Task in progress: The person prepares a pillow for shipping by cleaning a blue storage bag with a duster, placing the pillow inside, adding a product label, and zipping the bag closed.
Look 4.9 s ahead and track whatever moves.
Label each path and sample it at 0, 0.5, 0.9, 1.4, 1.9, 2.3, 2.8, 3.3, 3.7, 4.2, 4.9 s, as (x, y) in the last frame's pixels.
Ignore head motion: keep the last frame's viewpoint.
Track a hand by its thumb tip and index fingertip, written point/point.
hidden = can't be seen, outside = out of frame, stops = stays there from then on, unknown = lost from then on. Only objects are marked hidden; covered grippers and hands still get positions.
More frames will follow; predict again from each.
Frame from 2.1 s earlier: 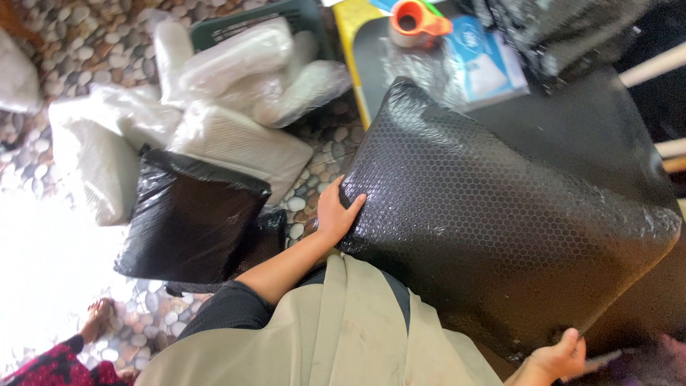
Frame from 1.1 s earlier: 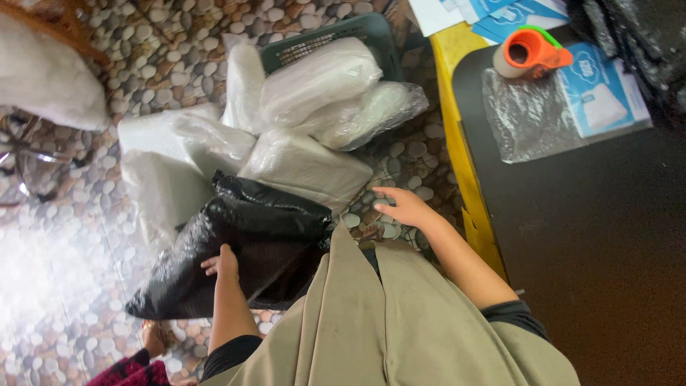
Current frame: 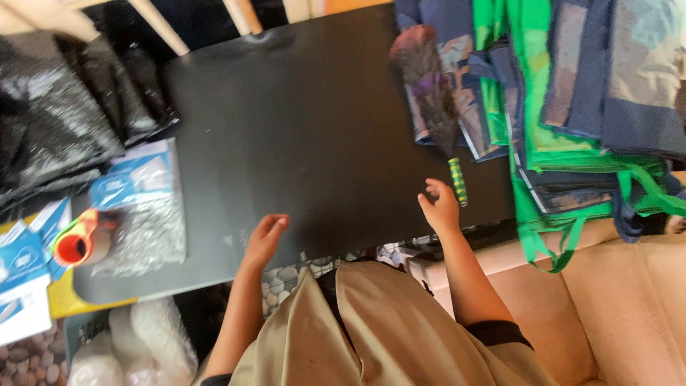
blue storage bag with clear window: (450, 75) (450, 75) (438, 51) (415, 55) (330, 86) (328, 96) (267, 110) (293, 132) (293, 147) stops
feather duster with green handle: (431, 99) (430, 89) (428, 85) (439, 73) (431, 82) (436, 96) (436, 96) (436, 96) (436, 96) (328, 104) (209, 123)
left hand: (285, 218)/(287, 218) (394, 163)/(385, 153) (424, 132)/(412, 133) (372, 129)/(367, 135) (230, 113)/(221, 115) (302, 195)/(234, 166) (267, 176)/(280, 174) (257, 234)/(245, 212) (261, 229)/(249, 216) (249, 243)/(211, 226) (250, 244)/(214, 226)
right hand: (420, 196)/(427, 181) (439, 145)/(449, 132) (439, 138)/(444, 132) (454, 124)/(460, 122) (454, 126)/(459, 127) (382, 190)/(381, 134) (375, 172)/(376, 152) (385, 193)/(383, 167) (459, 162)/(482, 140) (369, 184)/(373, 162) (292, 155)/(284, 143)

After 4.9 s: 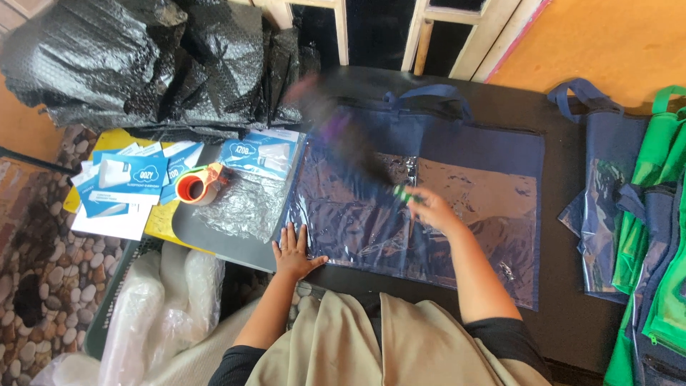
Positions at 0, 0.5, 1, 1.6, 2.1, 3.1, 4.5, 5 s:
feather duster with green handle: (348, 139) (360, 129) (381, 139) (431, 160) (455, 155) (579, 229) (645, 211) (645, 211)
left hand: (328, 259)/(303, 226) (329, 258)/(302, 224) (327, 250)/(303, 226) (341, 234)/(304, 217) stops
right hand: (410, 203)/(406, 188) (420, 193)/(418, 181) (438, 199)/(431, 191) (488, 236)/(488, 226) (511, 234)/(507, 229) (585, 307)/(581, 297) (531, 273)/(549, 263) (506, 260)/(509, 261)

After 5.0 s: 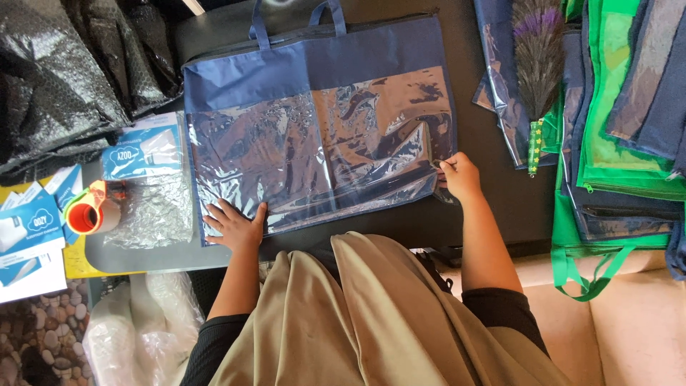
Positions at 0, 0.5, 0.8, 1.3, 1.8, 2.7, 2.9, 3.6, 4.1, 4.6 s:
blue storage bag with clear window: (319, 127) (324, 126) (322, 127) (322, 127) (322, 127) (326, 133) (327, 148) (327, 138) (326, 131) (347, 140)
left hand: (264, 203)/(219, 201) (264, 203)/(220, 202) (261, 205)/(215, 202) (260, 204)/(216, 203) (262, 205)/(218, 203) (226, 216)/(216, 218) (181, 213)/(192, 203) unknown
right hand: (436, 166)/(440, 165) (462, 153)/(462, 153) (539, 141)/(544, 143) (512, 254)/(518, 256) (528, 241)/(501, 236) (434, 176)/(456, 163) (469, 154)/(482, 129) unknown

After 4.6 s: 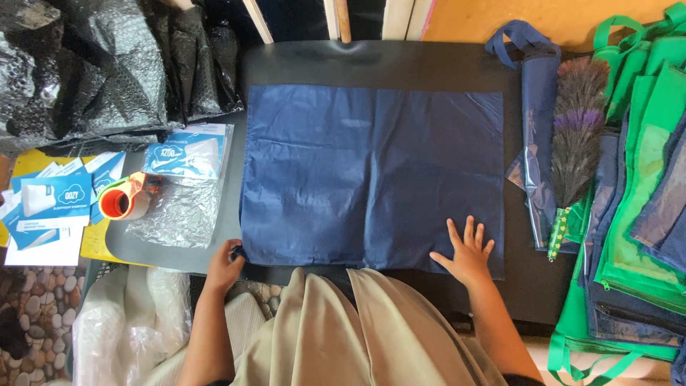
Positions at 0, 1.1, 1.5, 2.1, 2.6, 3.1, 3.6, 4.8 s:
blue storage bag with clear window: (373, 180) (356, 155) (355, 153) (348, 159) stops
feather duster with green handle: (577, 145) (577, 145) (577, 145) (577, 145) (362, 119) (308, 100) (304, 114) (410, 126)
left hand: (244, 257)/(240, 239) (318, 231)/(315, 237) (287, 221)/(298, 210) (273, 238)/(253, 231) (299, 241)/(282, 221) (278, 234)/(252, 218) (277, 234)/(251, 218) (304, 223)/(277, 205)
right hand: (433, 255)/(449, 220) (405, 232)/(417, 200) (405, 229)/(417, 199) (537, 224)/(571, 224) (420, 210)/(422, 201) (368, 157)/(366, 146) (376, 163)/(374, 156) (450, 191)/(444, 181)

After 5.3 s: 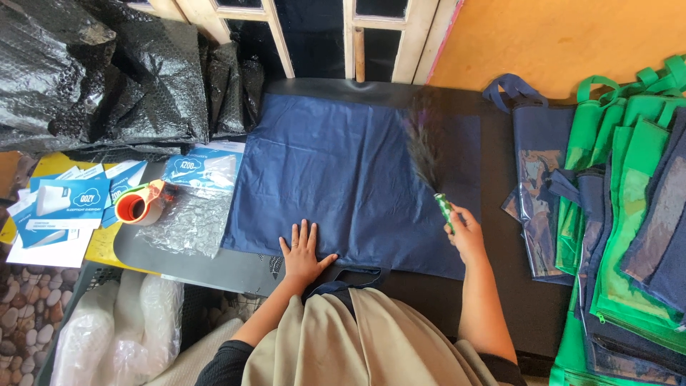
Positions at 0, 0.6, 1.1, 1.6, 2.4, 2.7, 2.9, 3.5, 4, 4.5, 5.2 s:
blue storage bag with clear window: (356, 184) (356, 184) (356, 184) (356, 184) (356, 184) (359, 184) (357, 184) (347, 179) (346, 140) (374, 192) (370, 289)
feather duster with green handle: (427, 150) (412, 155) (502, 178) (490, 177) (525, 198) (520, 209) stops
left hand: (337, 256)/(315, 226) (336, 257)/(315, 226) (336, 257)/(315, 227) (335, 257)/(314, 227) (336, 256)/(315, 227) (337, 256)/(315, 225) (362, 265)/(347, 222) (423, 216)/(422, 222) (279, 204)/(308, 194) (282, 234)/(291, 238) (256, 285)/(259, 281)
right hand: (452, 214)/(448, 207) (448, 227)/(445, 220) (507, 255)/(507, 247) (506, 256)/(503, 250) (518, 264)/(534, 261) (459, 260)/(480, 254) (440, 237)/(450, 229) (372, 246)/(379, 229) (448, 230)/(438, 216) (392, 270)/(384, 248) (373, 282)/(387, 255)

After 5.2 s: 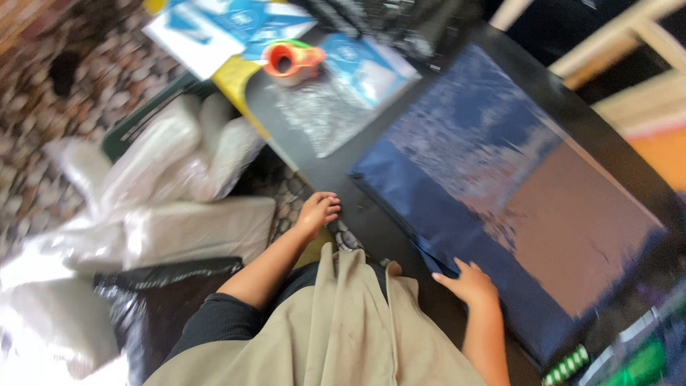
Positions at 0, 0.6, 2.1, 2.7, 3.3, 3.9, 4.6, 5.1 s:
feather duster with green handle: (611, 327) (611, 327) (611, 327) (611, 327) outside (532, 142) (507, 137) (524, 145)
white pillow in clear plastic: (150, 155) (150, 155) (391, 109) (515, 214) (529, 224) stops
left hand: (332, 198)/(334, 195) (189, 227)/(199, 226) (176, 149)/(212, 126) (398, 163)/(388, 150) (402, 165)/(390, 149) (432, 182)/(417, 148) stops
right hand: (435, 275)/(457, 259) (223, 174)/(214, 153) (619, 254)/(597, 231) (580, 330)/(579, 333) (596, 340)/(599, 336) (547, 249)/(554, 234) (530, 254)/(535, 238) (549, 272)/(551, 255)

